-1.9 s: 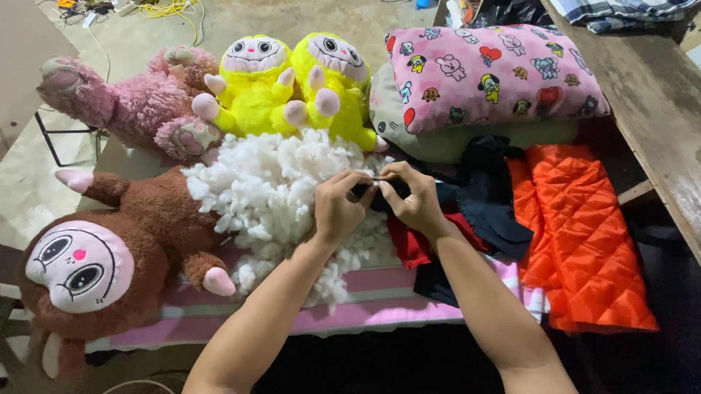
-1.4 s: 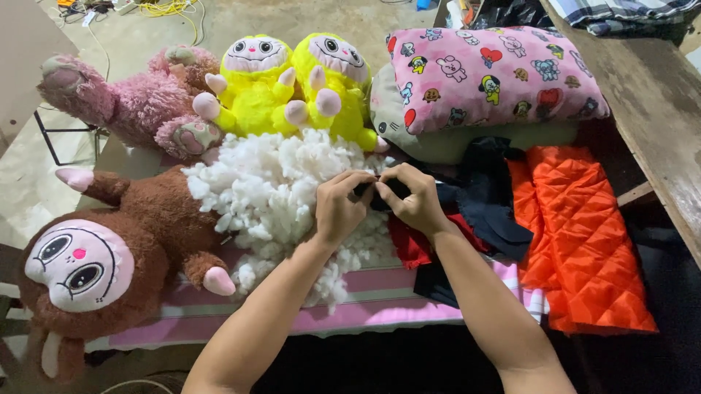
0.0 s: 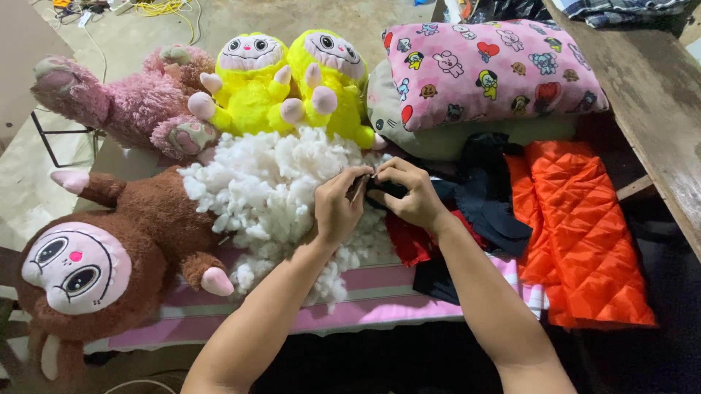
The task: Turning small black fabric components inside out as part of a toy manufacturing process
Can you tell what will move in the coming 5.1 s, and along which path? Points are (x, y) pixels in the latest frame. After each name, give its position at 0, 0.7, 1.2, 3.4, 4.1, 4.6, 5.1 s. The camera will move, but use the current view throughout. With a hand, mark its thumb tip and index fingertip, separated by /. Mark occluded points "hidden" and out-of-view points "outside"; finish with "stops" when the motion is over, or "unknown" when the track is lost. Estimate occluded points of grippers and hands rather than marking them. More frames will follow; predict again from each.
small black fabric pouch: (381, 189) (398, 167) (446, 132) outside outside (416, 252) (447, 201)
left hand: (365, 175)/(373, 173) (371, 178)/(371, 168) (381, 193)/(382, 188) unknown
right hand: (373, 189)/(374, 185) (397, 158)/(404, 170) (424, 138)/(448, 138) outside outside (398, 288)/(406, 251) (431, 201)/(451, 205)

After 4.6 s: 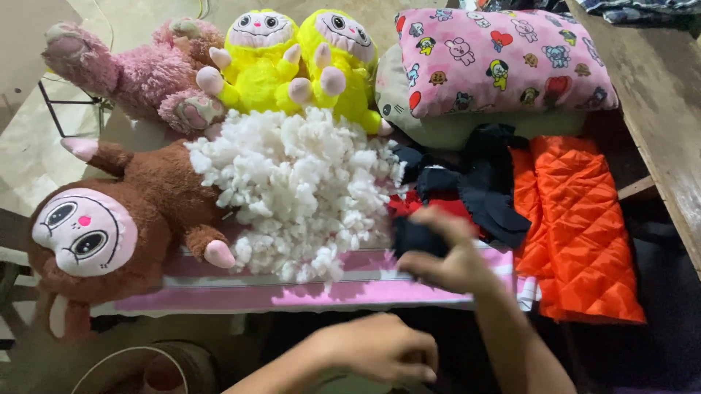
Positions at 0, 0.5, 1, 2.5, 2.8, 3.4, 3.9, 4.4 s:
small black fabric pouch: (418, 238) (452, 190) (444, 193) (434, 195) (433, 196) (440, 196) (423, 151) (402, 166)
left hand: (431, 369)/(432, 366) (331, 277)/(326, 248) (333, 254)/(332, 246) (343, 205)/(345, 208) (339, 208)/(342, 211) (367, 187)/(364, 183) (378, 161)/(385, 151) (374, 166)/(381, 159)
right hand: (399, 271)/(409, 235) (436, 190)/(455, 194) (428, 195)/(449, 192) (415, 203)/(432, 195) (413, 205)/(429, 195) (420, 204)/(441, 197) (416, 150)/(430, 144) (388, 171)/(399, 158)

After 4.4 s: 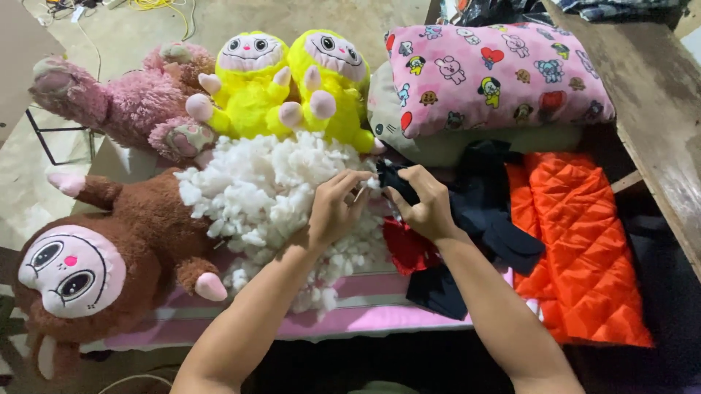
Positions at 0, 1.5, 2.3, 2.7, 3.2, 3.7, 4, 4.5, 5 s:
small black fabric pouch: (398, 184) (392, 201) (380, 200) (388, 191) (392, 190) (385, 203) (383, 199) (415, 170) (413, 174)
left hand: (369, 185)/(375, 179) (374, 192)/(373, 192) (361, 185)/(378, 180) (379, 196)/(382, 184) (373, 193)/(378, 195) (375, 194)/(377, 194) (372, 189)/(376, 186) (377, 212)/(390, 187) (384, 213)/(382, 205)
right hand: (383, 190)/(394, 176) (375, 209)/(387, 183) (376, 209)/(375, 199) (389, 197)/(388, 191) (391, 201)/(393, 178) (377, 209)/(376, 191) (385, 204)/(379, 191) (430, 178)/(431, 173) (425, 177)/(425, 167)

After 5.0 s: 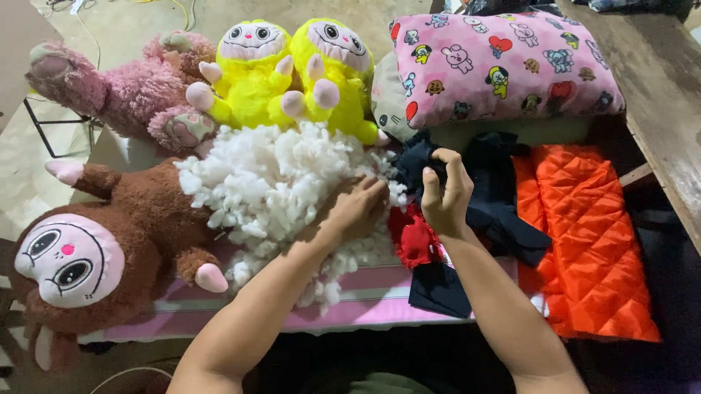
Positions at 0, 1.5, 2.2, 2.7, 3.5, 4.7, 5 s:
small black fabric pouch: (418, 164) (416, 166) (402, 171) (412, 166) (403, 167) (400, 174) (397, 178)
small tuft of white stuffing: hidden (385, 178) (402, 176) (403, 172) hidden hidden hidden
left hand: (388, 205)/(386, 197) (370, 180)/(382, 169) (387, 196)/(388, 187) (376, 183)/(383, 183) (384, 188)/(384, 162) (376, 175)/(378, 173) (380, 178)/(381, 176)
right hand: (431, 168)/(431, 158) (402, 169)/(425, 163) (394, 175)/(414, 167) (413, 164)/(422, 161) (389, 182)/(409, 160) (397, 179)/(397, 169) (387, 187)/(391, 172)

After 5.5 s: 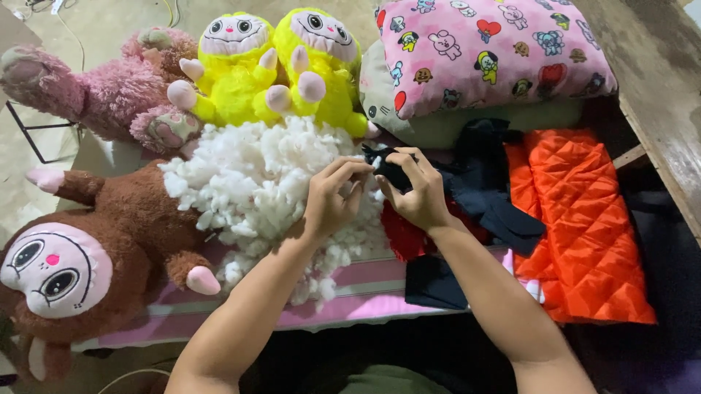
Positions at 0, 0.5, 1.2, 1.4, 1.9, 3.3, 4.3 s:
small black fabric pouch: (390, 171) (382, 185) (386, 178) (387, 180) (391, 184) (390, 184) (395, 179)
left hand: (361, 172)/(374, 170) (362, 168)/(368, 170) (365, 174)/(375, 168) (367, 172)/(370, 166) (374, 174)/(375, 169) (372, 173)/(377, 170) (379, 178)/(384, 163)
right hand: (378, 175)/(386, 161) (370, 189)/(369, 174) (367, 193)/(372, 163) (364, 194)/(371, 172) (375, 191)/(376, 177) (371, 191)/(375, 173) (380, 181)/(383, 168)

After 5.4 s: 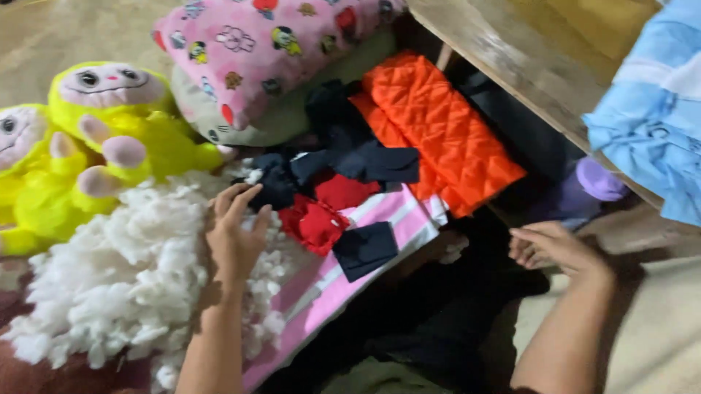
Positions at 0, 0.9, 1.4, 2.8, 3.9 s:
clump of white stuffing: (451, 252) (463, 260) (471, 260) (477, 247) (518, 249)
right hand: (515, 231)/(516, 248) (458, 252)/(451, 245) (449, 235)/(447, 241) (451, 237)/(459, 248) (488, 233)/(472, 225)

